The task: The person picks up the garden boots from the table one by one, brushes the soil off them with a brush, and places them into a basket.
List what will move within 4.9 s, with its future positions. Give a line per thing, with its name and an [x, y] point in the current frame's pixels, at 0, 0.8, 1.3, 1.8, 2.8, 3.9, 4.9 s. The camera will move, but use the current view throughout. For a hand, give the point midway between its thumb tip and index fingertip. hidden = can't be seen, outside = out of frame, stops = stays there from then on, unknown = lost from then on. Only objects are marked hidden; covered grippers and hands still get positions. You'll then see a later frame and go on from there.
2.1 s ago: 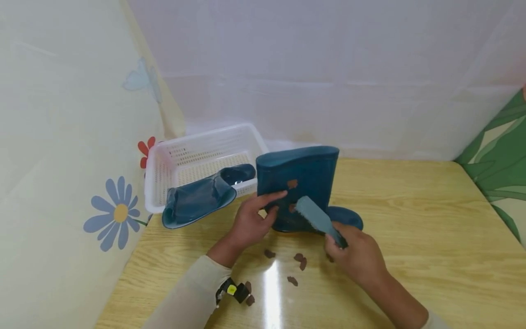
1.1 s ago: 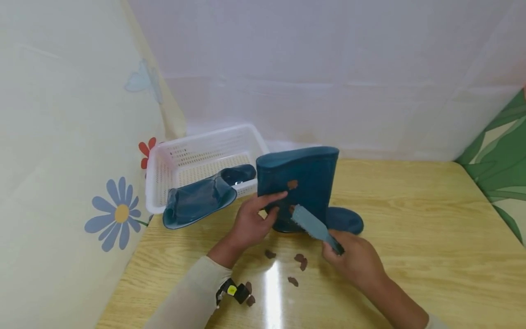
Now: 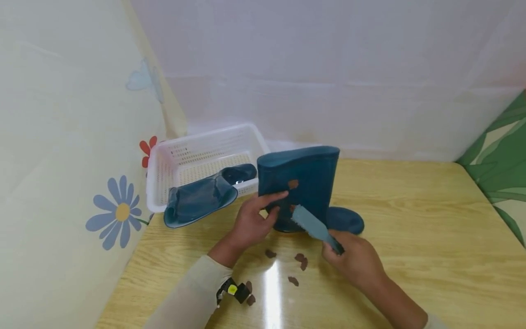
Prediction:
light blue brush: [316, 227] [317, 224] [314, 231] [314, 231] [312, 237] [318, 215] [317, 207]
brown soil clump: [293, 208] [293, 208] [293, 210] [292, 211] hidden [297, 238] [297, 238]
right hand: [318, 240] [319, 238] [317, 242] [316, 244] [314, 247] [321, 229] [318, 221]

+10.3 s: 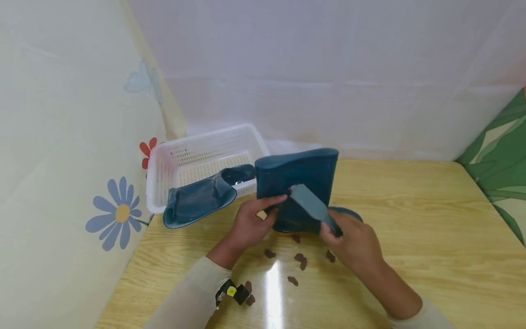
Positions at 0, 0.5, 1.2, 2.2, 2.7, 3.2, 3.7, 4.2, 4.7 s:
dark teal rubber boot: [303, 192] [303, 193] [303, 192] [303, 193] [302, 191] [303, 185] [298, 175] [279, 158] [253, 136]
light blue brush: [314, 207] [321, 208] [322, 215] [323, 220] [328, 230] [331, 237] [332, 241] stops
brown soil clump: [290, 189] [294, 192] [295, 197] [238, 270] stops
left hand: [272, 204] [272, 204] [272, 204] [272, 203] [271, 200] [270, 193] [264, 183] [243, 168] [219, 145]
right hand: [317, 219] [324, 221] [325, 227] [326, 233] [331, 242] [332, 247] [334, 250] stops

